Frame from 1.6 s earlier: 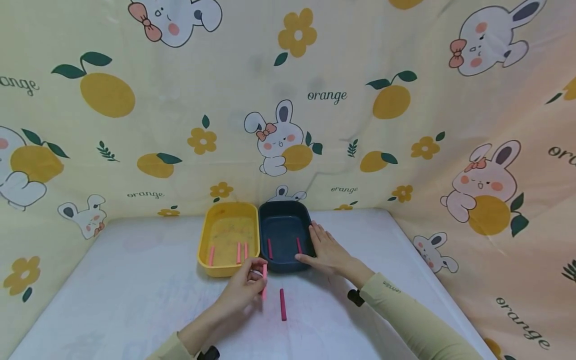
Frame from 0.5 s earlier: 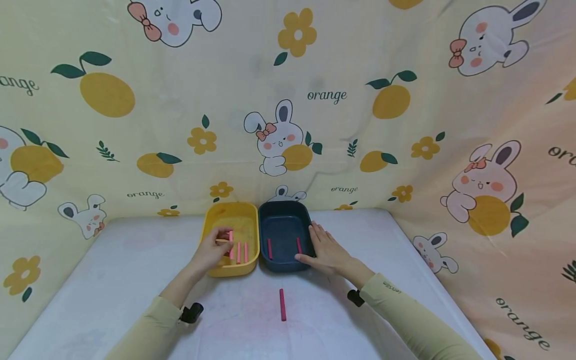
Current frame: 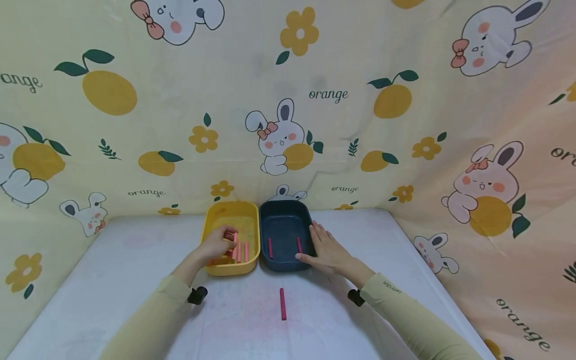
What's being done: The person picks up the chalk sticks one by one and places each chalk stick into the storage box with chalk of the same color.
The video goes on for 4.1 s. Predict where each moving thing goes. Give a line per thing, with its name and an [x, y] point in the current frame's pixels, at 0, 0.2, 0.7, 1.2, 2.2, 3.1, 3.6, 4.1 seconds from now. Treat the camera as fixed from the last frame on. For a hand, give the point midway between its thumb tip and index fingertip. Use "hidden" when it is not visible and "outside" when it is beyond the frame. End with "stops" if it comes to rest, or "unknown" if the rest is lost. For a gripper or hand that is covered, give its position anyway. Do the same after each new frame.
left hand: [243, 238] [243, 240] [242, 241] [243, 242] [241, 235] [253, 233] [267, 249] [283, 271]

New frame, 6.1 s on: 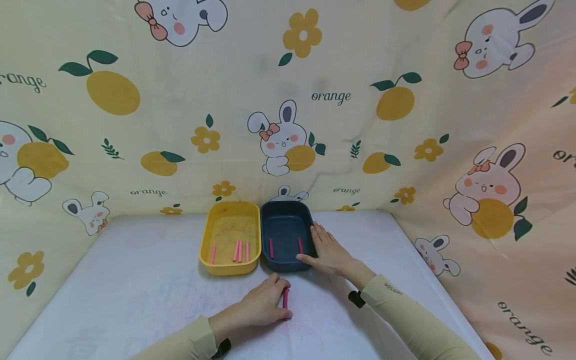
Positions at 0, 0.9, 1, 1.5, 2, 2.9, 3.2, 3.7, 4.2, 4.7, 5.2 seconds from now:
dark red chalk stick: [285, 300] [289, 298] [289, 296] [290, 277] [289, 251] [293, 244] [291, 247] stops
left hand: [297, 302] [299, 295] [299, 293] [300, 270] [296, 243] [297, 231] [298, 235] [298, 239] stops

